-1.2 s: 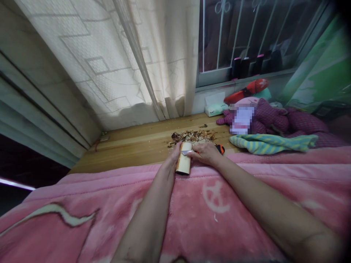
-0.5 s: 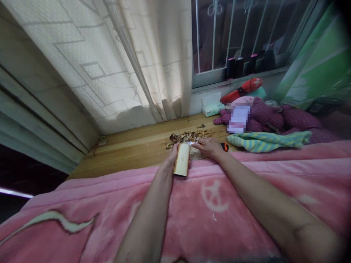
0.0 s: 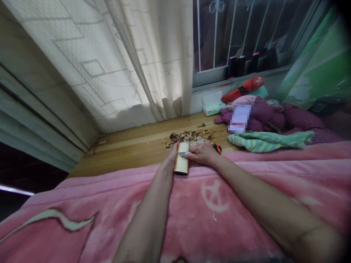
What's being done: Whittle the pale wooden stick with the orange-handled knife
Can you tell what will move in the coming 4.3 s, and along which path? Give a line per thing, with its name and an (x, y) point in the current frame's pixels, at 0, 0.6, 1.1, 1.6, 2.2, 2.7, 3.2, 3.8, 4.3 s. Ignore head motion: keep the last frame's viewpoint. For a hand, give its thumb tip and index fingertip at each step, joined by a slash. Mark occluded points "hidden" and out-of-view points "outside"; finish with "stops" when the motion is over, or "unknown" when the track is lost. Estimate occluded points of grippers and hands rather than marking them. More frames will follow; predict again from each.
orange-handled utility knife: (201, 152) (208, 146) (200, 152) (203, 149) (201, 152) (208, 146) (203, 151) (207, 147) (203, 149)
right hand: (186, 155)/(192, 154) (191, 146)/(199, 147) (185, 156)/(193, 155) (188, 151)/(196, 150) (185, 155)/(192, 154) (191, 146)/(199, 147) (185, 154)/(193, 153) (191, 147)/(199, 148) (188, 152)/(196, 151)

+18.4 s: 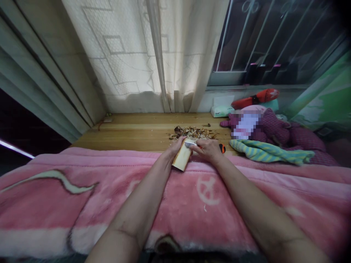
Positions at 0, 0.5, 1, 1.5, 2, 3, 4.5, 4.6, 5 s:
orange-handled utility knife: (205, 147) (208, 145) (208, 146) (209, 145) (209, 145) (208, 146) (206, 147) (206, 146) (215, 142)
right hand: (193, 146)/(200, 147) (194, 145)/(202, 147) (193, 144)/(200, 147) (196, 145)/(204, 146) (195, 145)/(202, 147) (195, 143)/(200, 146) (191, 145)/(197, 148) (191, 144)/(197, 147) (201, 139)/(207, 142)

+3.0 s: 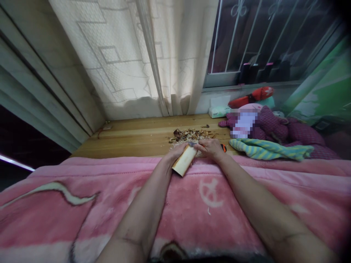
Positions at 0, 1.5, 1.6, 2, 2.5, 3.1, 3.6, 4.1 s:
pale wooden stick: (185, 161) (182, 157) (183, 156) (181, 157) (183, 153) stops
orange-handled utility knife: (208, 147) (206, 148) (206, 147) (215, 142) (204, 145) (204, 145) (205, 146) (202, 146)
left hand: (188, 144)/(193, 151) (183, 140)/(189, 148) (183, 139)/(189, 148) (184, 140)/(192, 149) (179, 134)/(189, 143) (182, 136)/(190, 147) (176, 135)/(187, 144) (179, 136)/(188, 142)
right hand: (194, 144)/(200, 147) (191, 147)/(197, 149) (190, 146)/(197, 149) (200, 140)/(206, 143) (193, 146)/(197, 142) (192, 145)/(193, 141) (192, 142)/(198, 145) (190, 141)/(194, 144)

